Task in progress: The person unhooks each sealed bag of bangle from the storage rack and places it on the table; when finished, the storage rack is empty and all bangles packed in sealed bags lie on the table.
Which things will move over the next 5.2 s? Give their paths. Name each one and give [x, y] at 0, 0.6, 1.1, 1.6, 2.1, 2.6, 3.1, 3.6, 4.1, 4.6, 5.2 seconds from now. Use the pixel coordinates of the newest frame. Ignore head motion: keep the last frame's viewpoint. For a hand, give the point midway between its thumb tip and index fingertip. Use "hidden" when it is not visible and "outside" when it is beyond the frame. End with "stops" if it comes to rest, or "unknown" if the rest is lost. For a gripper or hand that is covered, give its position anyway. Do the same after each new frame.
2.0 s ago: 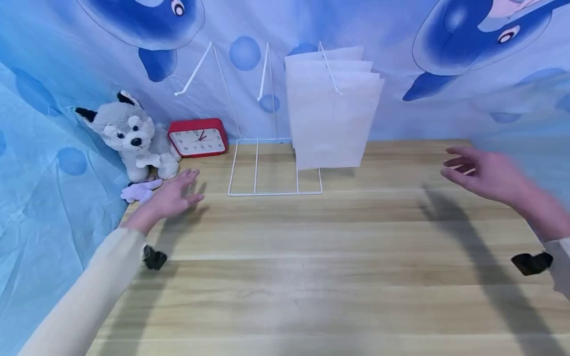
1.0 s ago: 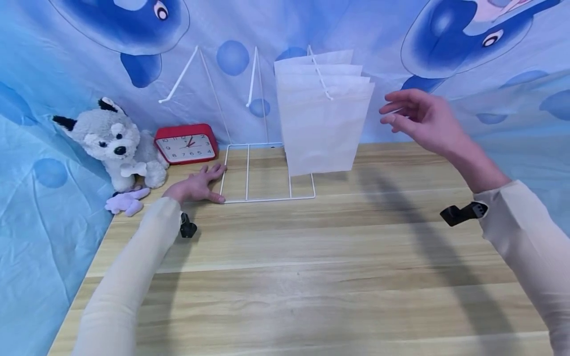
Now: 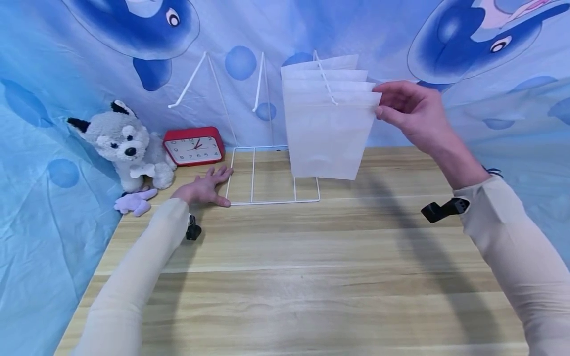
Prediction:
white sealed bag with pale bangle: [329, 133] [330, 135] [332, 140] [333, 145] [339, 147] [367, 146] [411, 147] [449, 153] [487, 159] [487, 167] [464, 173]
right hand: [372, 98] [354, 95] [353, 96] [357, 99] [362, 96] [395, 95] [443, 101] [484, 110] [526, 117] [517, 118] [482, 131]

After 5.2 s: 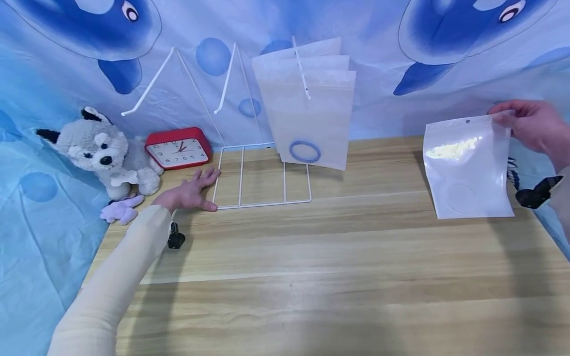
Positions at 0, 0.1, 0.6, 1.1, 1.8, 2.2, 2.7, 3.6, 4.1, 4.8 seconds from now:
white sealed bag with pale bangle: [468, 166] [466, 166] [457, 168] [453, 171] [454, 209] stops
right hand: [492, 115] [487, 118] [473, 130] [471, 129] [432, 109] [381, 101] [349, 84] [320, 74] [314, 74] [316, 80]

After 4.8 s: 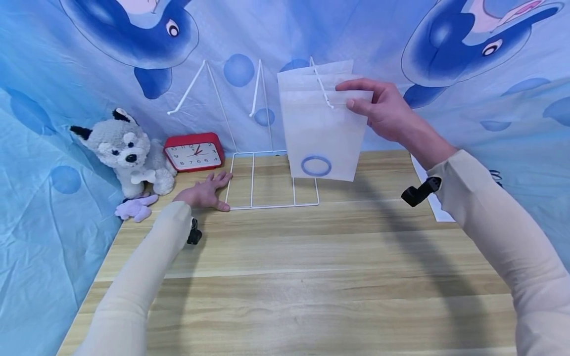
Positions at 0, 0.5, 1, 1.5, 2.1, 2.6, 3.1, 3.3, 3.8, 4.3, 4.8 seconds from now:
sealed bag with blue bangle: [325, 134] [328, 143] [332, 147] [368, 160] [410, 173] [415, 180] [400, 175] [396, 175] [393, 180] stops
right hand: [336, 93] [341, 101] [349, 101] [390, 113] [436, 134] [443, 139] [417, 128] [410, 130] [402, 135] [396, 141] [396, 141]

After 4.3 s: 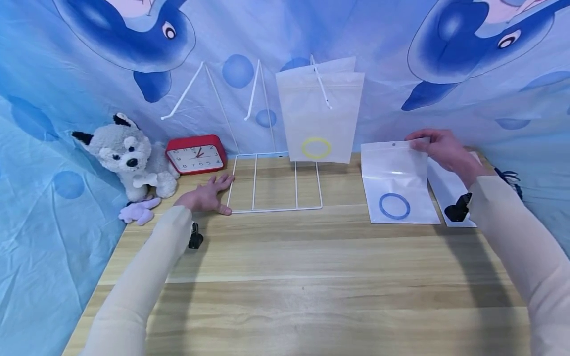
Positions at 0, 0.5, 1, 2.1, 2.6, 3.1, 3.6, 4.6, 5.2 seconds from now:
sealed bag with blue bangle: [397, 182] [397, 183] [395, 185] [394, 190] [394, 197] stops
sealed bag with yellow bangle: [321, 118] [321, 118] [321, 118] [321, 118] [321, 118] [320, 118] [317, 119] [323, 135] [327, 147]
right hand: [403, 141] [403, 141] [399, 146] [390, 150] [372, 114] [349, 73] [341, 76] [349, 90] [356, 101]

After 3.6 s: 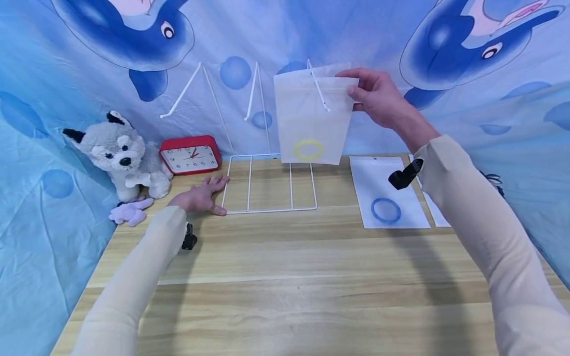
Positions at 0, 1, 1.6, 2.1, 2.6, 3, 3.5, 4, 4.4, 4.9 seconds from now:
sealed bag with yellow bangle: [314, 121] [320, 136] [324, 147] [329, 151] [335, 170] [342, 195] [343, 231] [334, 241] [331, 244] [333, 252]
right hand: [338, 80] [345, 93] [352, 104] [360, 106] [370, 124] [376, 155] [375, 198] [360, 192] [347, 192] [345, 202]

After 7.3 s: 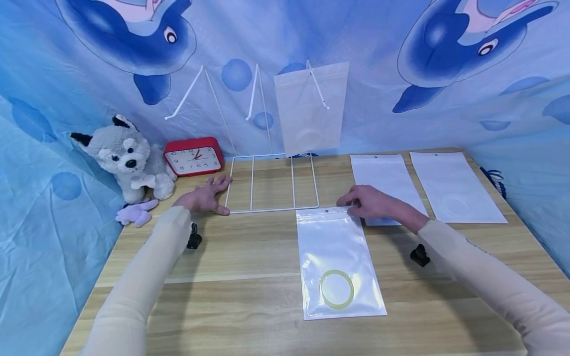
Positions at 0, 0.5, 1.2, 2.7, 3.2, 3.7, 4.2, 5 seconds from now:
white sealed bag with pale bangle: [312, 110] [312, 110] [312, 110] [312, 111] [313, 115] [315, 120] [317, 130] [322, 145]
right hand: [340, 208] [351, 143] [345, 60] [327, 67] [327, 71] [328, 77] [334, 88] [342, 102]

